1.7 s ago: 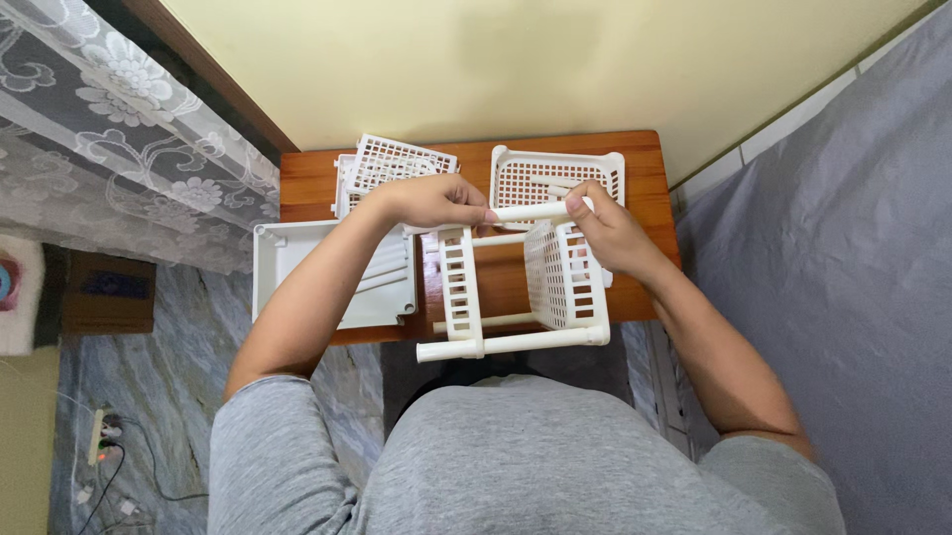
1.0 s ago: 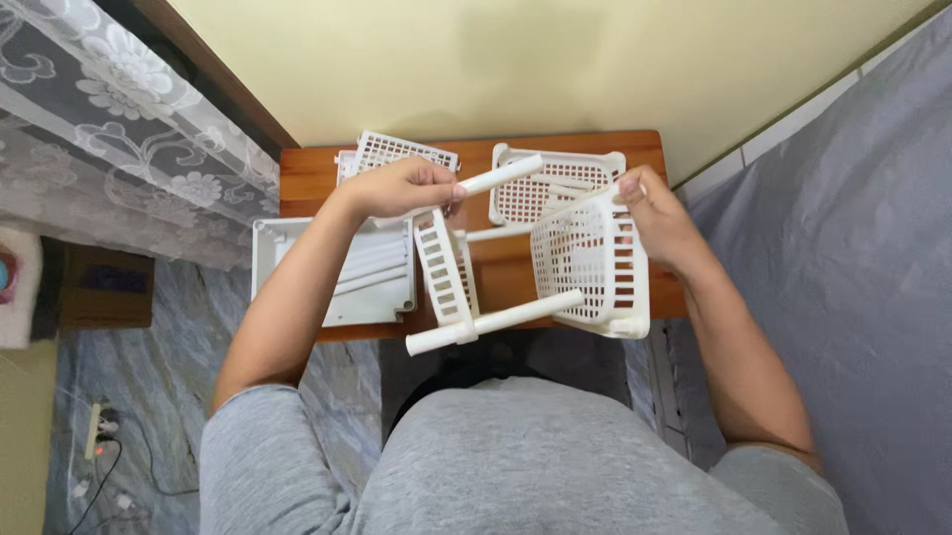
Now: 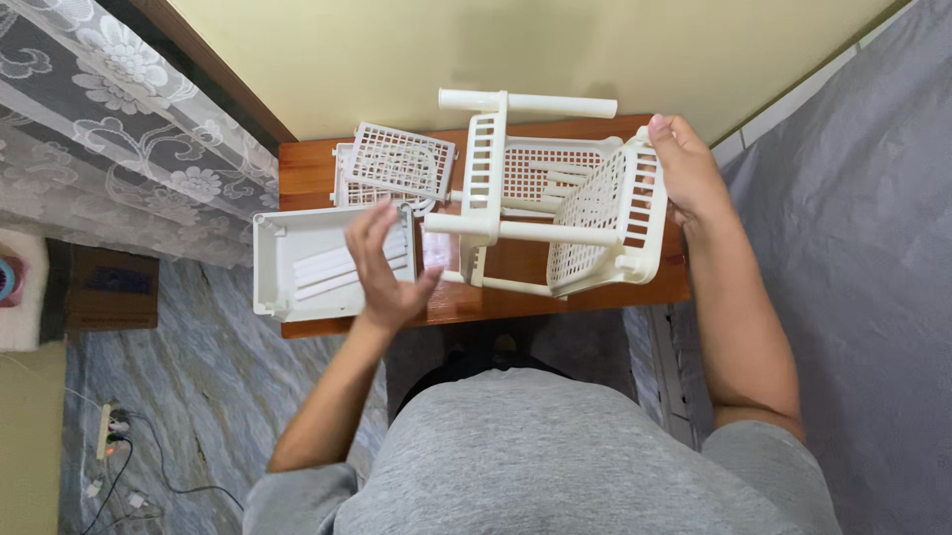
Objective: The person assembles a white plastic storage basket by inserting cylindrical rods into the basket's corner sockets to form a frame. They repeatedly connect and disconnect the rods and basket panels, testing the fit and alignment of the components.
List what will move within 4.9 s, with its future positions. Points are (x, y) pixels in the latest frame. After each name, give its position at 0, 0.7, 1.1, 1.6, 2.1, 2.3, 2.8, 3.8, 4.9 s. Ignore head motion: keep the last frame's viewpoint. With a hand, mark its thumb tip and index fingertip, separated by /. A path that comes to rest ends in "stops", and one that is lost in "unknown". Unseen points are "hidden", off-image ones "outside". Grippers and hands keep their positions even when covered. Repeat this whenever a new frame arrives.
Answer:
white lattice basket with four rods: (482, 186) (450, 181) (439, 184) (435, 189) (454, 205) (461, 208) (462, 199) (478, 270) (460, 264)
white lattice basket tray: (607, 215) (580, 209) (572, 208) (563, 194) (586, 198) (589, 201) (578, 231) (585, 261) (563, 262)
left hand: (444, 265)/(393, 208) (476, 256)/(364, 198) (435, 238)/(426, 213) (429, 232)/(423, 208) (454, 201)/(433, 160) (470, 186)/(422, 129) (505, 310)/(504, 244) (516, 213)/(484, 205) (503, 208)/(478, 208)
right hand: (658, 116)/(640, 135) (621, 106)/(606, 121) (603, 122)/(596, 113) (572, 258)/(568, 221) (553, 249)/(562, 253) (571, 215)/(565, 214) (575, 165)/(562, 171) (588, 164)/(571, 197) (542, 199)/(551, 197)

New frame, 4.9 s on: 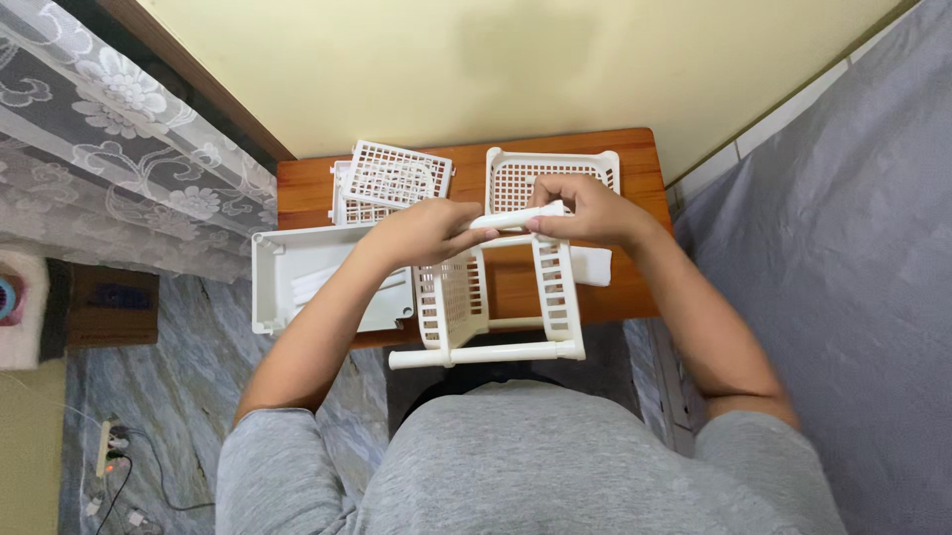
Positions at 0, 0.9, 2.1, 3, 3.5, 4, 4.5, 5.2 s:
white lattice basket with four rods: (454, 290) (448, 300) (439, 296) (449, 287) (449, 271) (460, 259) (477, 254) (456, 275)
white lattice basket tray: (555, 287) (554, 299) (596, 259) (628, 170) (647, 151) (689, 113) (665, 117) (606, 162)
left hand: (494, 235)/(471, 235) (526, 245)/(508, 238) (490, 212)/(460, 221) (486, 234)/(447, 231) (481, 237)/(437, 224) (470, 230)/(459, 215) (455, 221)/(454, 197) (435, 228)/(408, 230)
right hand: (532, 226)/(541, 224) (543, 242)/(543, 230) (614, 196)/(615, 190) (680, 113)/(714, 87) (686, 105)/(739, 58) (773, 76)/(793, 62) (751, 131)/(738, 142) (662, 188)/(646, 192)

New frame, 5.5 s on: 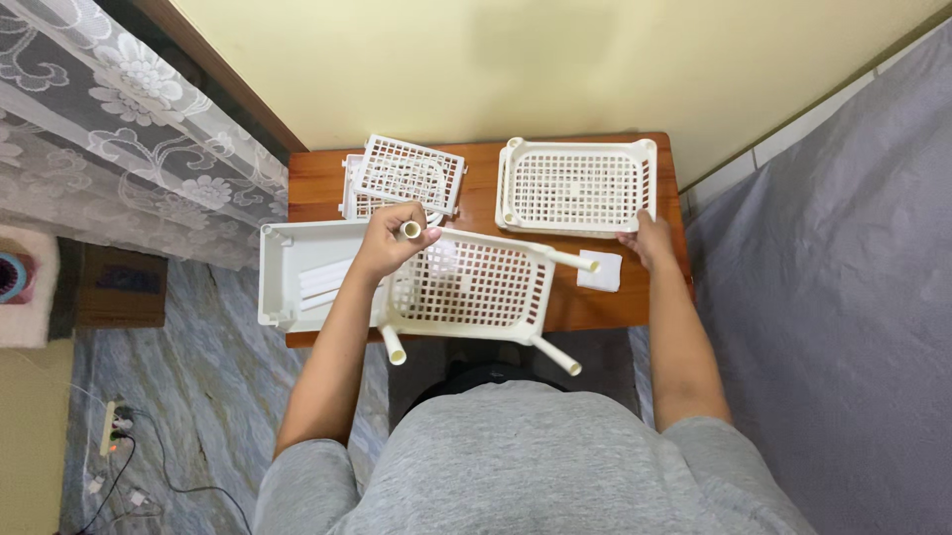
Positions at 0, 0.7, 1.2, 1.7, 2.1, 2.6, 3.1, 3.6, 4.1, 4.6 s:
white lattice basket with four rods: (469, 284) (480, 293) (485, 290) (489, 280) (501, 278) (508, 280) (510, 300) (514, 288) (511, 288) (505, 289)
left hand: (438, 234)/(412, 241) (425, 233)/(407, 246) (423, 230)/(408, 246) (419, 225)/(409, 241) (414, 213)/(410, 228) (433, 253)/(421, 223) (443, 277)/(433, 251) (451, 261)/(443, 238) (463, 276)/(437, 239) (469, 294)/(436, 245)
right hand: (640, 204)/(627, 210) (634, 209)/(634, 210) (629, 211)/(639, 213) (637, 194)/(659, 193) (565, 233)/(573, 211) (582, 238)/(580, 223) (577, 257)/(575, 244) (574, 240)/(575, 227) (570, 240)/(575, 225) (564, 250)/(573, 240)

